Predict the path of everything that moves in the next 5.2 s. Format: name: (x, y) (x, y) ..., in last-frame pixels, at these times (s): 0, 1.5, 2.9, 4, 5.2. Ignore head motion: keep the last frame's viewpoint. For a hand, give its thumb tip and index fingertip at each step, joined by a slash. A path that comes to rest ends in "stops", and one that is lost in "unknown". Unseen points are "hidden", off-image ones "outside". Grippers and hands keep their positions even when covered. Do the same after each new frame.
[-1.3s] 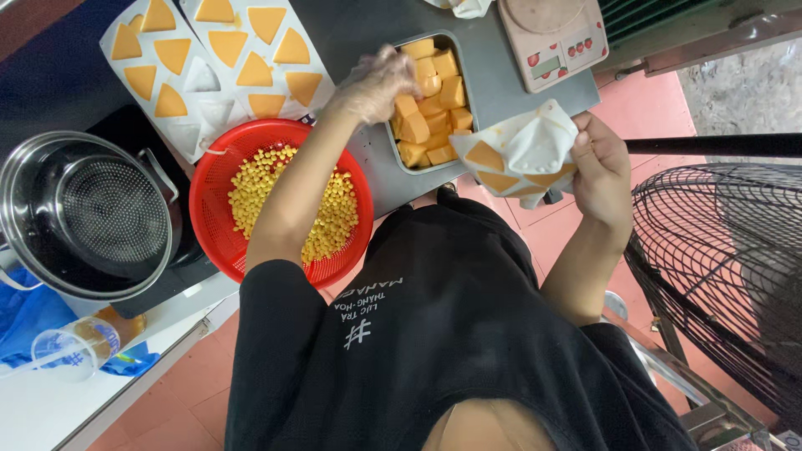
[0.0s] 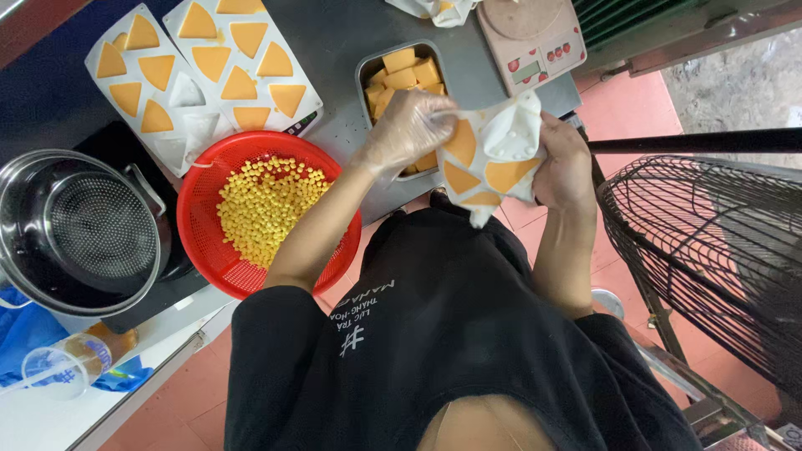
white silicone mold: (493, 155) (471, 118) (539, 85) (509, 95) (433, 117)
orange pudding wedge: (461, 140) (442, 102) (389, 62) hidden hidden
orange pudding wedge: (508, 174) (467, 145) (533, 106) (512, 128) (449, 147)
orange pudding wedge: (460, 178) hidden (524, 68) (482, 80) (422, 93)
orange pudding wedge: (481, 199) hidden (495, 95) (459, 117) (394, 131)
left hand: (457, 117)/(456, 113) (455, 79)/(461, 62) (386, 74)/(391, 47) (413, 74)/(424, 52) (398, 107)/(418, 74)
right hand: (545, 117)/(511, 107) (499, 120)/(498, 124) (594, 95)/(584, 66) (575, 96)/(561, 58) (473, 135)/(470, 127)

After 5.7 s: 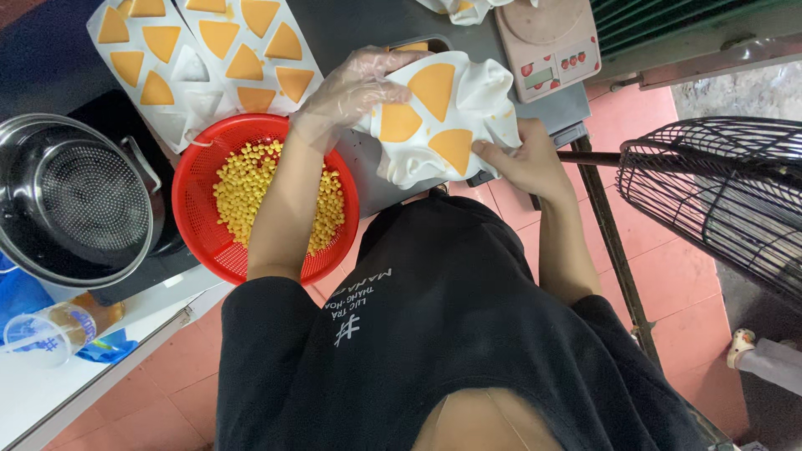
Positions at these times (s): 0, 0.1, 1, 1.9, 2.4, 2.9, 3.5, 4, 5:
white silicone mold: (441, 116) (440, 116) (439, 116) (501, 134) (549, 144) (558, 152) (540, 157) (494, 147) (411, 155)
orange pudding wedge: (452, 149) (450, 149) (446, 142) (451, 108) (376, 82) (435, 143) hidden hidden hidden
orange pudding wedge: (434, 89) (433, 89) (436, 87) (503, 106) (540, 116) (559, 123) (522, 139) (467, 131) (425, 127)
orange pudding wedge: (399, 121) (398, 120) (400, 115) hidden hidden (519, 138) (496, 167) (449, 164) (381, 142)
left hand: (402, 96)/(423, 59) (403, 98)/(426, 59) (407, 91)/(428, 54) (456, 121)/(466, 90) (393, 98)/(382, 63) (438, 154)/(444, 134) (426, 162)/(441, 155) (439, 136)/(435, 131) (396, 102)/(395, 98)
right hand: (478, 146)/(477, 138) (476, 147)/(476, 140) (471, 140)/(473, 135) (509, 134)/(508, 108) (558, 155)/(545, 125) (571, 158)/(562, 130) (579, 179)/(564, 132) (524, 169)/(523, 122) (450, 141)/(438, 133)

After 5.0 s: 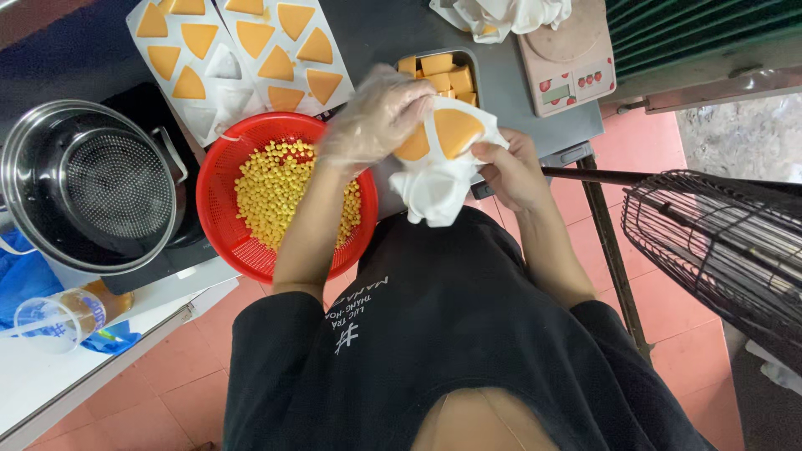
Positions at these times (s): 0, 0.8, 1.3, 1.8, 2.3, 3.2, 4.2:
white silicone mold: (441, 157) (472, 153) (564, 146) (561, 156) (512, 175) (481, 153) (463, 180)
orange pudding wedge: (456, 130) (469, 90) (468, 123) (475, 134) hidden hidden hidden
orange pudding wedge: (412, 143) (441, 139) (561, 119) (548, 134) (486, 161) (472, 117) (449, 137)
left hand: (432, 105)/(430, 101) (481, 117)/(491, 91) (462, 130)/(473, 118) (467, 140)/(474, 128) (469, 145)/(487, 126) (428, 109)/(454, 94) (457, 174)/(462, 129)
right hand: (479, 145)/(466, 138) (496, 140)/(485, 138) (618, 133)/(589, 119) (630, 160)/(596, 134) (571, 159)/(564, 154) (513, 135)/(495, 115) (491, 178)/(480, 146)

